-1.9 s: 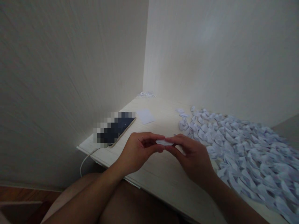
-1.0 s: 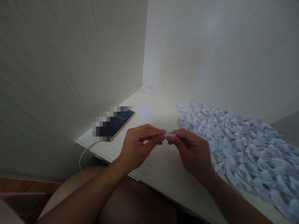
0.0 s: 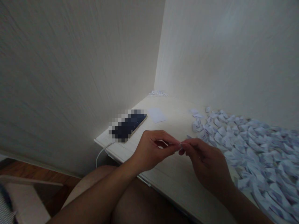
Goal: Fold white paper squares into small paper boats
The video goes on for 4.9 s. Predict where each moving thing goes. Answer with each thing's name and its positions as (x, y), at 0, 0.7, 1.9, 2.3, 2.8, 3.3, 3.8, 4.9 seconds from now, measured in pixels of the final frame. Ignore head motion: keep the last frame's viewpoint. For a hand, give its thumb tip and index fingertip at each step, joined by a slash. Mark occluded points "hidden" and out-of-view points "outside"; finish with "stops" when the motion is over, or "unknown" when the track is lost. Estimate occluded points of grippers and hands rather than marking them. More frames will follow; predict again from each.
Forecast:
small folded white paper boat: (181, 146) (180, 146) (184, 138) (183, 141) (180, 149) (178, 154) (178, 146) (180, 145)
left hand: (183, 147)/(181, 146) (181, 145)/(182, 139) (180, 135)/(181, 133) (180, 137)/(181, 140) (180, 151)/(177, 148) (181, 156)/(174, 153) (185, 148)/(175, 146) (182, 145)/(181, 143)
right hand: (183, 143)/(181, 150) (185, 139)/(184, 150) (190, 138)/(185, 137) (188, 140)/(186, 136) (183, 150)/(180, 147) (179, 154)/(177, 151) (179, 146)/(177, 143) (185, 144)/(183, 142)

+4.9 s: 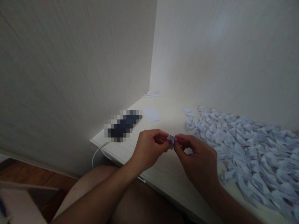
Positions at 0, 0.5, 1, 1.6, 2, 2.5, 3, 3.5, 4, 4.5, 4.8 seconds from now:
small folded white paper boat: (171, 141) (173, 140) (175, 136) (171, 138) (172, 138) (172, 139) (191, 126) hidden hidden hidden hidden
white paper square: (151, 114) (151, 114) (151, 114) (151, 114) (151, 114) (151, 114) (151, 114) (151, 114) (151, 114) (151, 111) (155, 104)
left hand: (173, 142)/(172, 139) (173, 137)/(172, 135) (175, 137)/(173, 131) (174, 141)/(168, 135) (173, 140)/(166, 135) (173, 140)/(166, 136) (177, 145)/(173, 131) outside outside/(174, 221) (170, 190)/(173, 179) (157, 130)/(155, 130)
right hand: (175, 140)/(173, 139) (176, 139)/(174, 138) (175, 139)/(174, 131) (174, 139)/(172, 135) (175, 139)/(174, 136) (175, 139)/(173, 137) (190, 126)/(193, 123) (151, 120)/(159, 113) (148, 118)/(154, 112) (153, 114)/(156, 106) (157, 109)/(162, 99)

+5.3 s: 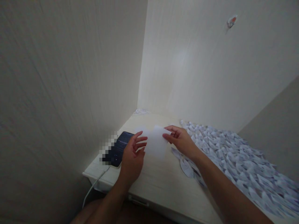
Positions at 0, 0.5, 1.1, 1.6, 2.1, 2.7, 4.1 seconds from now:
white paper square: (156, 141) (160, 154) (153, 150) (169, 157) (166, 149) (162, 154) (160, 156)
left hand: (146, 148)/(142, 133) (167, 165)/(166, 152) (154, 143)/(154, 138) (159, 164)/(165, 148) (163, 158)/(163, 156) (159, 151)/(155, 151) (156, 151)/(153, 148)
right hand: (162, 134)/(161, 132) (161, 146)/(159, 146) (161, 146)/(160, 147) (164, 141)/(165, 145) (166, 141)/(165, 140) (164, 151)/(164, 148) (162, 149)/(162, 148)

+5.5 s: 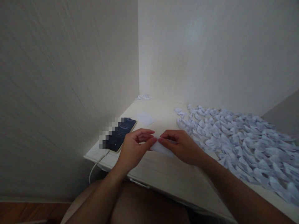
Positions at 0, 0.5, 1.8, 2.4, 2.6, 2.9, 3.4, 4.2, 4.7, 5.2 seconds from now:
white paper square: (160, 147) (161, 142) (161, 145) (162, 142) (162, 140) (163, 139) (163, 140) (162, 149) stops
left hand: (158, 139)/(155, 133) (156, 134)/(150, 128) (158, 137)/(155, 127) (160, 140)/(154, 129) (160, 141)/(153, 128) (162, 144)/(155, 129) (163, 146)/(157, 129) (156, 147)/(159, 139) stops
right hand: (159, 138)/(159, 144) (160, 134)/(162, 140) (161, 134)/(163, 141) (163, 131)/(164, 138) (164, 130)/(164, 137) (166, 128)/(167, 135) (164, 130)/(166, 136) (161, 138)/(162, 141) (158, 138)/(161, 138) (159, 146)/(160, 135)

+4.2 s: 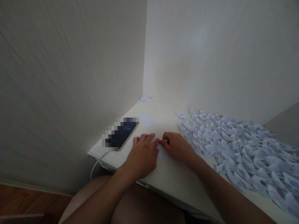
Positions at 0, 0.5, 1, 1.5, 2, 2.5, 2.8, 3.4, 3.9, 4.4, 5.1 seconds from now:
white paper square: (162, 150) (161, 150) (161, 149) (162, 149) (159, 145) (157, 143) (156, 146) (156, 155) (163, 157) (166, 162) (170, 164)
left hand: (157, 148)/(159, 140) (156, 149)/(158, 142) (156, 148)/(158, 141) (158, 151)/(156, 147) (154, 171)/(154, 166) (156, 155)/(152, 134) (157, 156)/(154, 135) (153, 153)/(145, 147) (160, 169)/(161, 160) (165, 168)/(159, 160) (169, 165)/(165, 154)
right hand: (161, 139)/(162, 142) (159, 140)/(161, 139) (159, 147)/(160, 137) (159, 143)/(160, 138) (159, 143)/(160, 138) (157, 154)/(158, 143) (158, 152)/(159, 149) (164, 158)/(165, 147) (165, 166)/(161, 162) (169, 166)/(168, 170) (173, 164)/(177, 155)

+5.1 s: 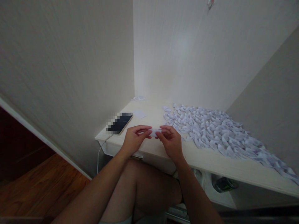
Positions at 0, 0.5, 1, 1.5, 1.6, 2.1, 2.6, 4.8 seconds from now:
white paper square: (155, 133) (154, 132) (152, 137) (151, 138) (151, 138) (153, 137) (154, 137) (166, 133)
left hand: (153, 131)/(152, 128) (154, 131)/(152, 129) (153, 135)/(152, 133) (151, 134)/(150, 130) (151, 134)/(151, 129) (153, 135)/(151, 129) (156, 137)/(153, 131) (163, 136)/(160, 145)
right hand: (156, 132)/(160, 129) (156, 132)/(155, 129) (153, 135)/(153, 137) (153, 135)/(152, 138) (153, 135)/(152, 139) (154, 134)/(153, 138) (155, 133)/(155, 137) (170, 128)/(167, 131)

